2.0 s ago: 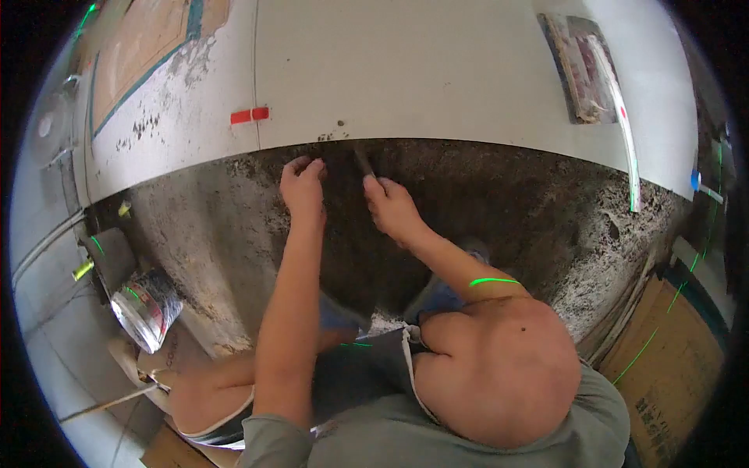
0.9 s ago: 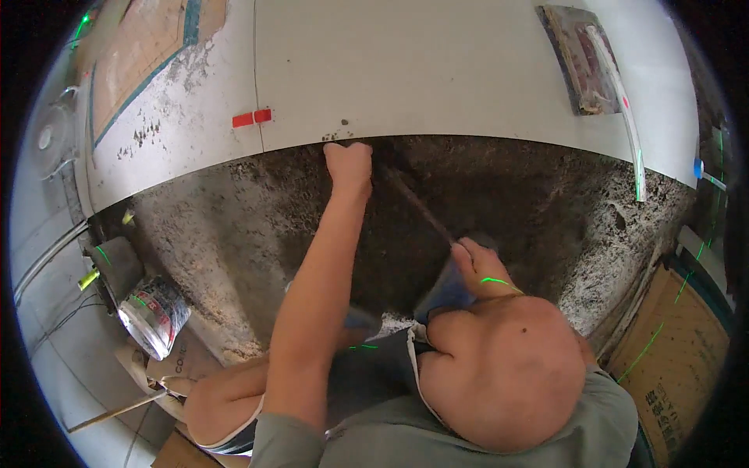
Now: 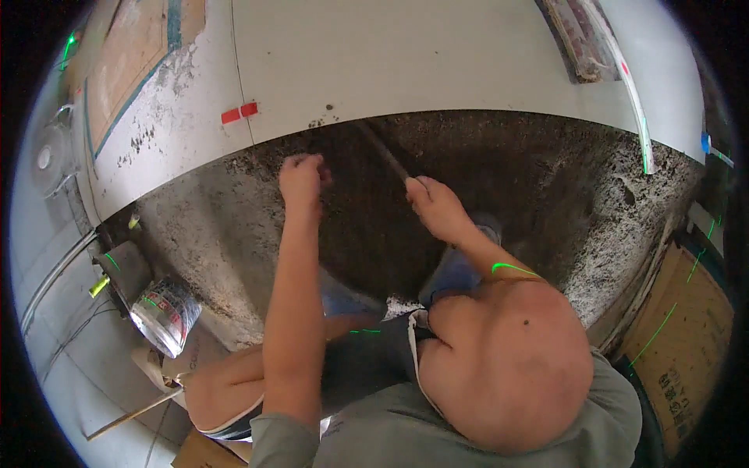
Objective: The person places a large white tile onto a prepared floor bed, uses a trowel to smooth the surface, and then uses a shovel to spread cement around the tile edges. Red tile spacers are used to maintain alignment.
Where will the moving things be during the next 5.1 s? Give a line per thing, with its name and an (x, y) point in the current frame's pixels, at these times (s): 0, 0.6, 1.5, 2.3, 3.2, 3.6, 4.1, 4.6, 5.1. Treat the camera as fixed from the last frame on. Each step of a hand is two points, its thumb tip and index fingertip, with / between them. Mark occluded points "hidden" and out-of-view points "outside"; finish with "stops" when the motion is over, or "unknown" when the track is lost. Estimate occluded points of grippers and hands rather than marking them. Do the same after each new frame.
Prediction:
dark metal rod: (397, 167) (397, 178) (387, 184) (357, 199) (374, 183) (338, 191) (347, 203) (338, 227) (337, 240)
rubber tile beating float with white handle: (582, 35) (582, 35) (582, 35) (582, 35) (582, 35) (582, 35) (582, 35) (582, 35) (555, 13)
left hand: (329, 167)/(326, 164) (317, 158)/(311, 151) (263, 193)/(264, 185) (227, 219)/(231, 201) (234, 222)/(237, 200) (227, 213)/(230, 196) (227, 199)/(224, 173) (273, 190)/(262, 142) (274, 192)/(260, 138)
right hand: (410, 182)/(412, 194) (407, 198)/(408, 206) (405, 198)/(407, 217) (366, 209)/(370, 225) (384, 201)/(391, 218) (352, 199)/(359, 216) (352, 208)/(359, 224) (371, 239)/(385, 233) (603, 53)/(604, 83)

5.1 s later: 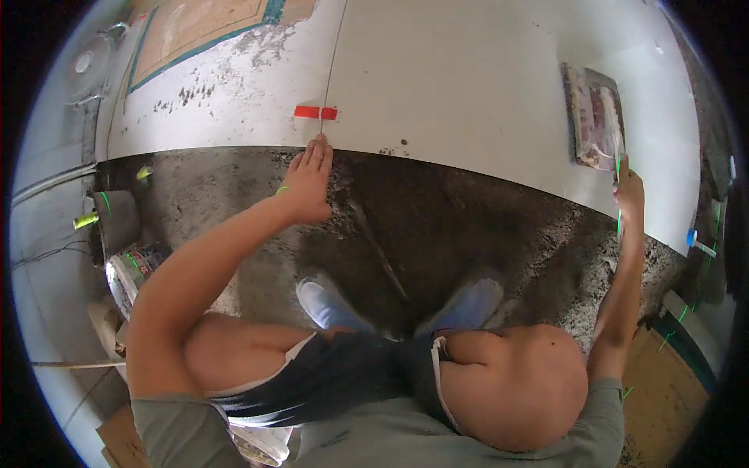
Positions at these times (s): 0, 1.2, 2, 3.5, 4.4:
rubber tile beating float with white handle: (594, 118) (460, 101) (473, 102) (503, 99) (519, 96)
left hand: (319, 198)/(325, 143) (276, 172)/(276, 124) (366, 196)/(362, 150) (365, 178)/(350, 137) (381, 177)/(343, 136)
right hand: (621, 157)/(616, 182) (516, 129)/(538, 146) (521, 125)/(539, 136) (538, 115)/(543, 142) (553, 119)/(555, 149)

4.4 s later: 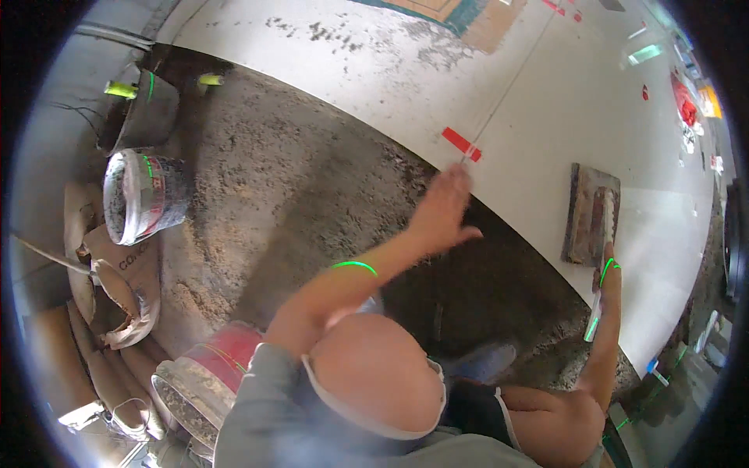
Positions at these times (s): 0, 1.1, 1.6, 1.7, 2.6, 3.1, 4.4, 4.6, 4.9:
rubber tile beating float with white handle: (592, 215) (567, 199) (530, 205) (536, 204) (555, 232) (613, 265) (619, 244) (622, 248) (614, 221)
left hand: (479, 230)/(468, 177) (465, 248)/(464, 179) (463, 246)/(467, 181) (461, 247)/(464, 182) (449, 219)/(436, 161) (506, 126)/(488, 78) (517, 89)/(516, 59) (504, 87)/(504, 59) (495, 76)/(488, 46)
right hand: (607, 244)/(597, 266) (588, 249)/(583, 264) (563, 245)/(561, 265) (567, 247)/(562, 264) (574, 274)/(571, 273) (621, 293)/(605, 314) (630, 269)/(612, 289) (631, 271)/(616, 291) (629, 245)/(617, 265)

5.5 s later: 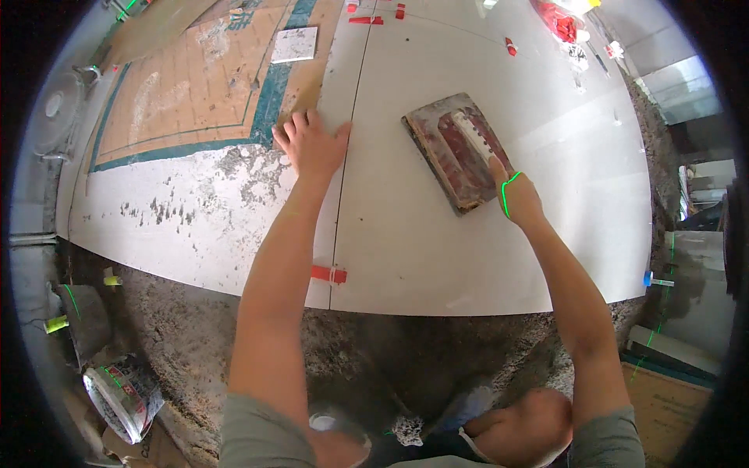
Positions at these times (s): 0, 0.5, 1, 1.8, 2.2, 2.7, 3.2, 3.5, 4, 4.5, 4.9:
rubber tile beating float with white handle: (460, 153) (462, 143) (590, 245) (606, 229) (599, 229) (591, 230) (606, 242) (607, 240) (613, 242) (604, 240) (614, 257)
left hand: (340, 125)/(310, 113) (365, 121)/(343, 90) (318, 113)/(307, 91) (426, 337)/(394, 311) outside (344, 341)/(322, 320) (362, 135)/(306, 149) (485, 122)/(458, 91) (383, 110)/(346, 98) (413, 117)/(368, 111) (354, 82)/(311, 86)
right hand: (494, 162)/(508, 189) (490, 172)/(500, 188) (584, 261)/(581, 266) (605, 242)/(596, 255) (604, 240)/(593, 253) (599, 245)/(590, 258) (607, 264)/(612, 274) (603, 265)/(612, 273) (608, 266)/(616, 274) (602, 267)/(612, 274) (612, 283)/(618, 288)

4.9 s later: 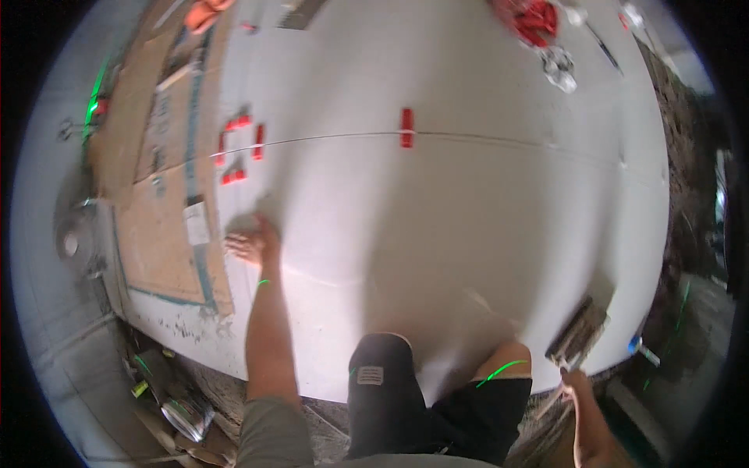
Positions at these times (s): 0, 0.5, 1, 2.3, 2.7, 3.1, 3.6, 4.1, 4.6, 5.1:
rubber tile beating float with white handle: (577, 335) (606, 283) stops
red tile leveling wedge: hidden hidden hidden (532, 57) (524, 133) (531, 192) (511, 152) (534, 161) (536, 152) (539, 141)
red tile leveling wedge: hidden hidden hidden (535, 49) (522, 126) (509, 197) stops
red tile leveling wedge: hidden hidden hidden (507, 48) (502, 118) (500, 112) stops
left hand: (256, 219)/(225, 238) (322, 128)/(294, 113) (475, 129)/(447, 98) (488, 141)/(455, 101) (487, 138)/(457, 99) (487, 137)/(457, 99) (484, 133)/(454, 97) unknown
right hand: (563, 364)/(575, 365) (448, 120)/(475, 93) (534, 204)/(553, 181) (531, 67)/(534, 68) (527, 134)/(526, 137) (541, 184)/(543, 180) (505, 167)/(526, 157) (546, 172)/(535, 173) (529, 164)/(535, 162) (530, 162)/(538, 137)

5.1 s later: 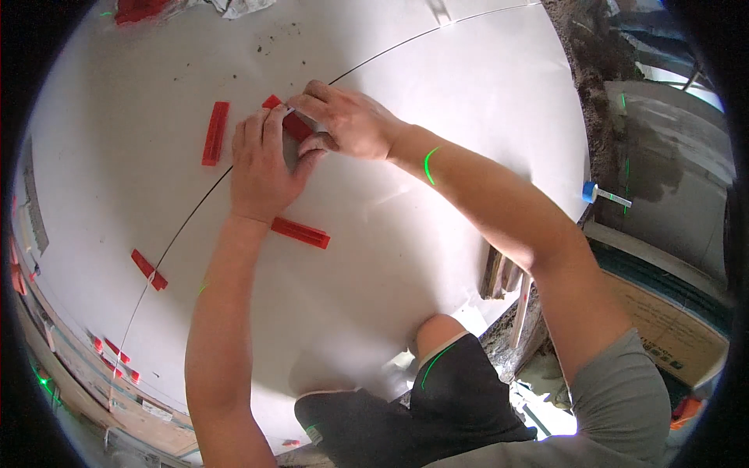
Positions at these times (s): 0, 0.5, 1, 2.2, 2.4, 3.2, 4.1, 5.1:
red tile leveling wedge: (301, 233) (301, 233) (298, 230) (452, 35) (455, 34) (451, 26) stops
red tile leveling wedge: (215, 133) (215, 133) (215, 133) (215, 133) (215, 133) (215, 133) (215, 133) (549, 78)
left hand: (318, 150)/(285, 104) (308, 145)/(292, 115) (336, 135)/(306, 88) (381, 53)/(381, 8) (383, 56)/(379, 12) (386, 48)/(383, 7) (391, 52)/(389, 10) (385, 53)/(380, 10)
right hand: (306, 147)/(294, 104) (303, 137)/(297, 108) (308, 250)/(303, 229) (444, 37)/(456, 63) (433, 21)/(452, 52) (396, 75)/(408, 78) (362, 56)/(356, 50) (544, 92)/(550, 80)

